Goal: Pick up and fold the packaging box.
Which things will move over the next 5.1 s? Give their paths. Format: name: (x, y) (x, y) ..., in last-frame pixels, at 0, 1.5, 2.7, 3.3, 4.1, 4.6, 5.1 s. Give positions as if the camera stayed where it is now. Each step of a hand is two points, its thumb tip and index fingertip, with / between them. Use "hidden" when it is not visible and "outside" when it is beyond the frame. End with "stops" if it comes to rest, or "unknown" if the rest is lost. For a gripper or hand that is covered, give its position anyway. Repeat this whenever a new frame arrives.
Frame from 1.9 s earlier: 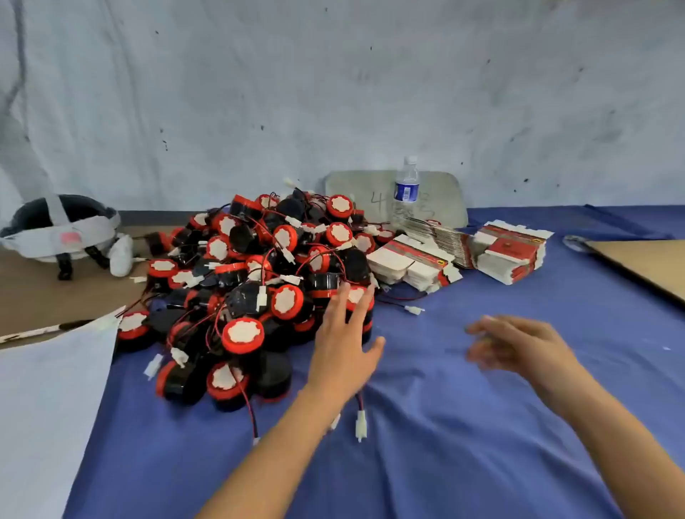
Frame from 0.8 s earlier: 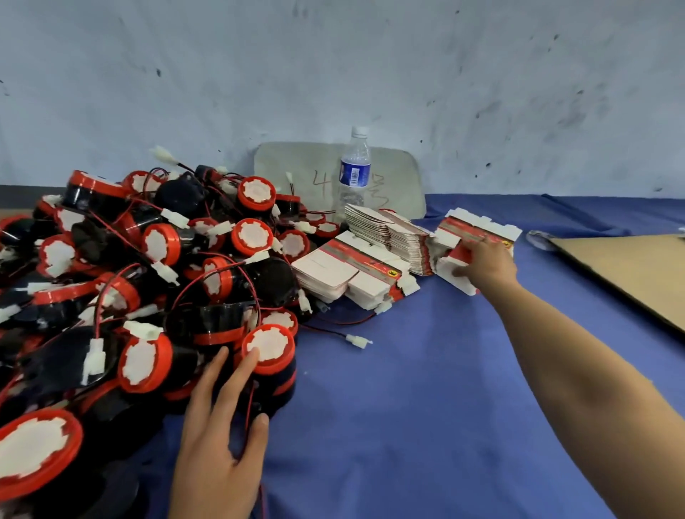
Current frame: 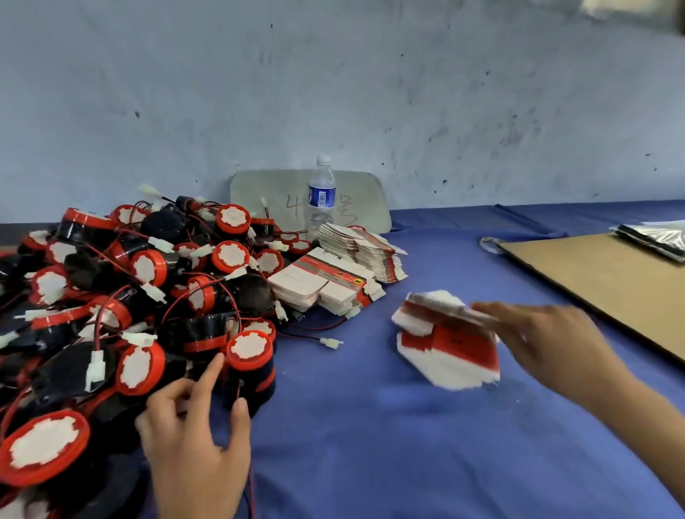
stack of flat red-and-white boxes: (447, 338) (434, 400) (444, 405) (453, 421) (418, 406) (442, 515) (442, 515)
red packaging box: hidden hidden (443, 341) (448, 356) (572, 342) (342, 496) outside
left hand: (241, 396)/(223, 352) (408, 338)/(407, 344) (395, 362)/(380, 333) (411, 354)/(413, 378) (382, 327)/(387, 325) (319, 512)/(338, 452) outside
right hand: (495, 334)/(472, 310) (421, 365)/(430, 328) (468, 330)/(463, 350) (489, 359)/(481, 375) (665, 370)/(656, 356) (396, 465)/(362, 436) (389, 484)/(303, 513)

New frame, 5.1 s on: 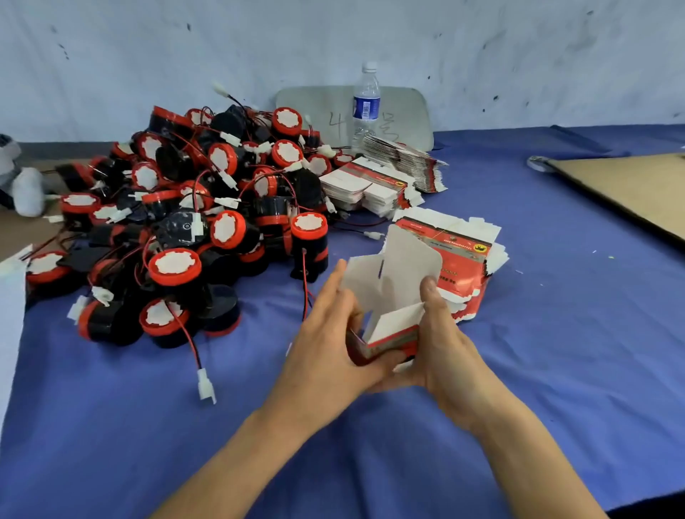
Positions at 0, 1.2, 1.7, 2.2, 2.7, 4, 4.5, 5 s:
red packaging box: (387, 316) (379, 307) (368, 300) (396, 320) (393, 315) (430, 368) (413, 379) (434, 397)
left hand: (411, 355)/(364, 328) (392, 292)/(342, 235) (359, 298)/(367, 289) (433, 325)/(324, 225) (419, 323)/(335, 240) (418, 362)/(418, 372) (414, 373)/(404, 381) (438, 381)/(432, 362)
right hand: (424, 279)/(359, 303) (383, 330)/(356, 289) (384, 306)/(393, 266) (407, 327)/(359, 311) (427, 290)/(376, 277) (423, 378)/(448, 292) (423, 374)/(416, 313) (452, 379)/(422, 362)

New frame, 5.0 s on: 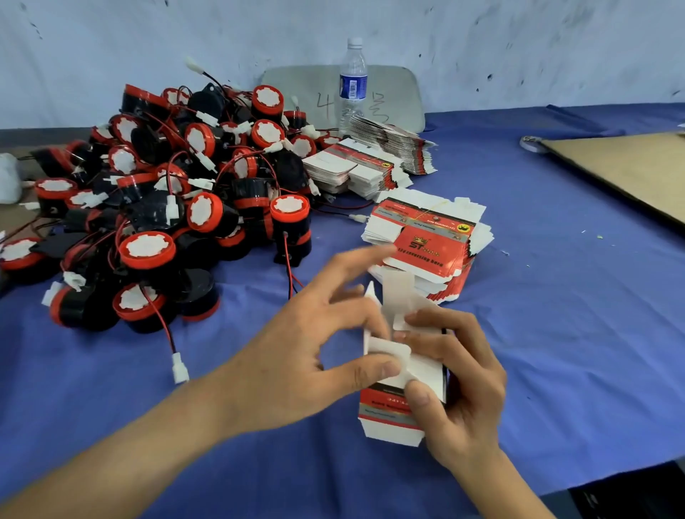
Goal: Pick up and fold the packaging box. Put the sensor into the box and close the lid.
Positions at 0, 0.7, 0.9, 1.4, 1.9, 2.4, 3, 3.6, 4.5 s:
red packaging box: (401, 375) (412, 384) (409, 382) (376, 354) (391, 359) (390, 372) (391, 374) (389, 313) (404, 355)
red-and-black round sensor with wire: (290, 214) (290, 214) (290, 214) (290, 214) (290, 214) (290, 214) (290, 214) (290, 214) (341, 214)
left hand: (403, 358)/(400, 340) (420, 370)/(415, 278) (409, 394)/(430, 330) (357, 370)/(379, 328) (366, 369)/(380, 326) (385, 389)/(401, 352) (362, 347)/(405, 333) (375, 348)/(389, 348) (357, 274)/(345, 155)
right hand: (418, 356)/(395, 341) (418, 373)/(430, 309) (417, 384)/(450, 303) (379, 369)/(411, 286) (384, 389)/(429, 295) (391, 407)/(440, 292) (386, 417)/(425, 282) (381, 365)/(412, 280) (516, 311)/(530, 233)

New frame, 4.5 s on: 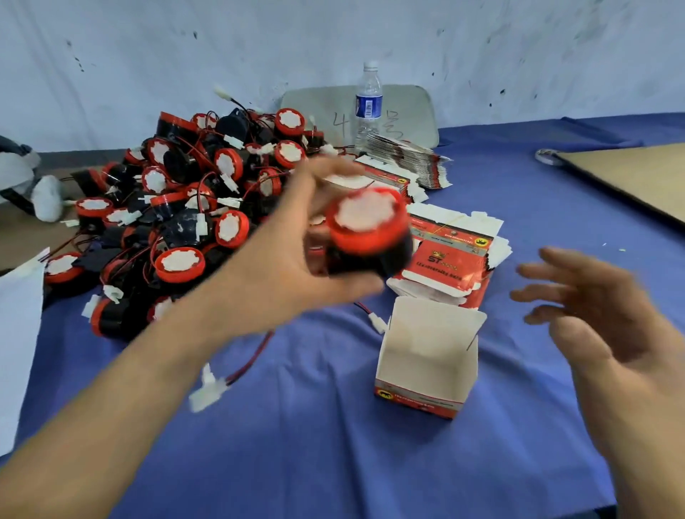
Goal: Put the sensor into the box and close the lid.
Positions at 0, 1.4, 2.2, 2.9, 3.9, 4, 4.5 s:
red packaging box: (428, 366) (428, 368) (426, 369) (430, 362) (425, 343) (424, 341) (426, 347)
red-and-black round sensor with wire: (368, 232) (423, 369) (427, 370) (429, 359) hidden hidden hidden
left hand: (383, 288)/(371, 177) (408, 321)/(402, 312) (396, 339)/(407, 350) (387, 402)/(401, 397) (381, 333)/(391, 331) (384, 342)/(398, 332) (395, 338)/(386, 337)
right hand: (538, 324)/(550, 249) (420, 364)/(413, 353) (434, 369)/(432, 351) (423, 345)/(436, 326) (453, 389)/(429, 399) (442, 396)/(425, 396) (398, 356)/(391, 356)

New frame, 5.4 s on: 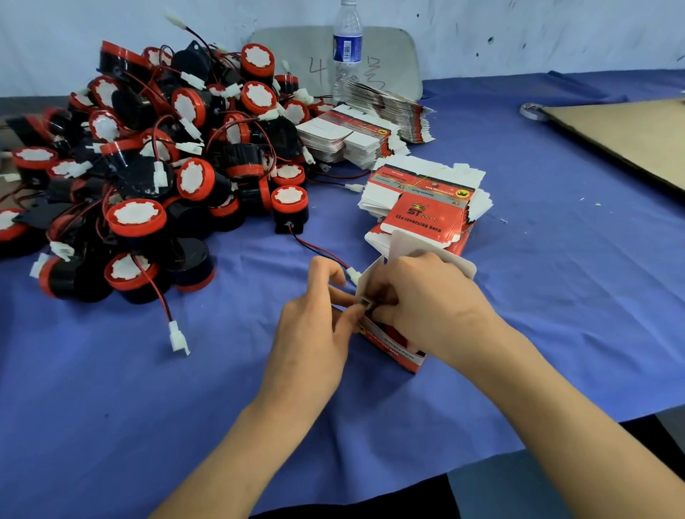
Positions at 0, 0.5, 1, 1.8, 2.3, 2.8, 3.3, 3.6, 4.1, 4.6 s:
red packaging box: (402, 319) (405, 319) (417, 306) (416, 309) (414, 305) (412, 299) (411, 299) (408, 298) (401, 306) (403, 308)
left hand: (358, 306)/(357, 290) (364, 305)/(367, 296) (374, 297)/(374, 301) (379, 302)/(390, 280) (371, 298)/(383, 276) (369, 302)/(384, 219) (362, 304)/(369, 284) (383, 294)/(371, 301) (383, 292)/(375, 243) (392, 323)/(398, 281)
right hand: (366, 306)/(364, 309) (371, 292)/(356, 300) (384, 326)/(464, 229) (412, 328)/(428, 279) (409, 328)/(422, 277) (397, 328)/(480, 234) (396, 326)/(468, 233) (398, 325)/(465, 234) (434, 278)/(416, 248) (405, 300)/(418, 247)

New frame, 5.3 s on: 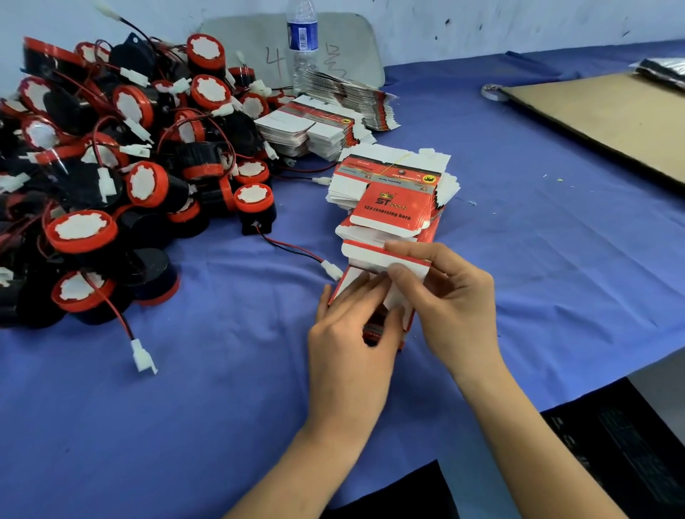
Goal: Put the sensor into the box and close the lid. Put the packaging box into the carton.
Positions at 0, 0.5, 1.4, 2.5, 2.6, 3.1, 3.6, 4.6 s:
red packaging box: (377, 295) (377, 303) (356, 306) (384, 302) (397, 306) (526, 228) (532, 226) hidden
left hand: (396, 301)/(398, 274) (398, 327)/(390, 299) (347, 315)/(342, 285) (358, 313)/(356, 308) (381, 314)/(371, 298) (420, 196)/(399, 170) (423, 219)/(404, 186) (429, 210)/(412, 189)
right hand: (391, 268)/(387, 250) (370, 273)/(339, 243) (347, 307)/(336, 272) (401, 336)/(402, 277) (415, 343)/(418, 284) (520, 239)/(538, 212) (432, 175)/(438, 165) outside

